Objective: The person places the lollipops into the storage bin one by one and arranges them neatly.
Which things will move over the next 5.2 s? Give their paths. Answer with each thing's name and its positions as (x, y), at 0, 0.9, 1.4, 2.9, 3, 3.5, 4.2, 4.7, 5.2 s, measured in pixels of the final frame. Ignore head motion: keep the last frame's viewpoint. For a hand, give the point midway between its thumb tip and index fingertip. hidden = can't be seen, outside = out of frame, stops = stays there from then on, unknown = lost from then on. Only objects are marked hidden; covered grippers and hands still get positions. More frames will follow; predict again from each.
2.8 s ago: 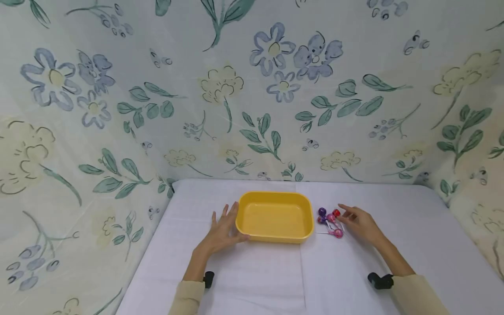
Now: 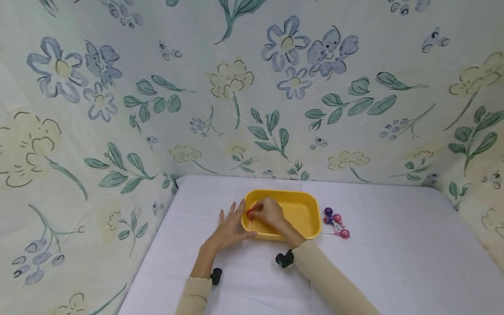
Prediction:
pink lollipop: (337, 219) (337, 219) (337, 219) (341, 205) (337, 198) (273, 203) (259, 214) stops
right hand: (254, 213) (263, 212) (330, 197) (345, 204) (341, 198) (277, 204) (263, 213) (264, 211) (324, 188)

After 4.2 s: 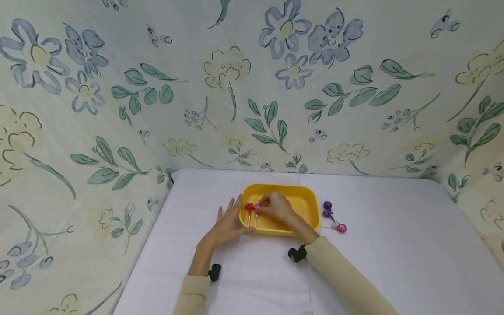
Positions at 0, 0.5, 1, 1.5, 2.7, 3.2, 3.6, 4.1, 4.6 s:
purple lollipop: (328, 207) (328, 207) (328, 207) (328, 207) (332, 206) (325, 186) (278, 198) (266, 209) (266, 209)
right hand: (261, 208) (262, 206) (324, 182) (336, 205) (335, 206) (329, 186) (283, 198) (270, 210) (269, 210)

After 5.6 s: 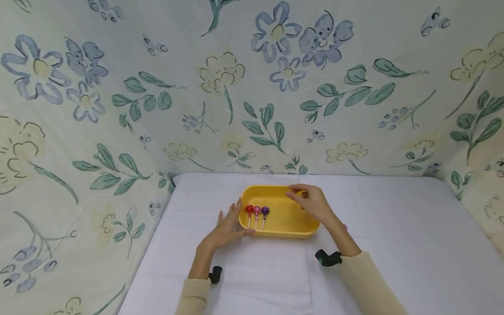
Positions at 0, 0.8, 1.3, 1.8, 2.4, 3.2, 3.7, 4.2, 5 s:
purple lollipop: (325, 215) (325, 215) (326, 214) (336, 208) (300, 194) (273, 210) stops
right hand: (292, 192) (325, 208) (328, 216) (337, 208) (305, 192) (276, 210) (277, 211) (304, 190) (347, 232)

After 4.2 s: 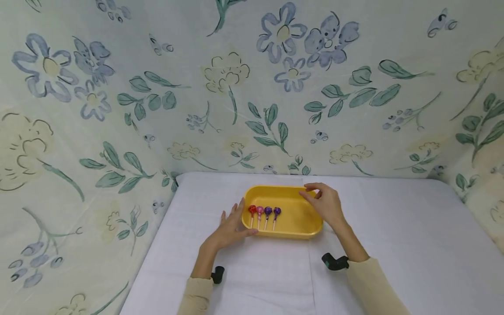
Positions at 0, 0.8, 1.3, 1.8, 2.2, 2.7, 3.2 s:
pink lollipop: (344, 232) (343, 233) (347, 232) (345, 224) (325, 201) (287, 211) (284, 213)
right hand: (308, 191) (350, 233) (352, 235) (351, 223) (332, 201) (291, 212) (288, 213)

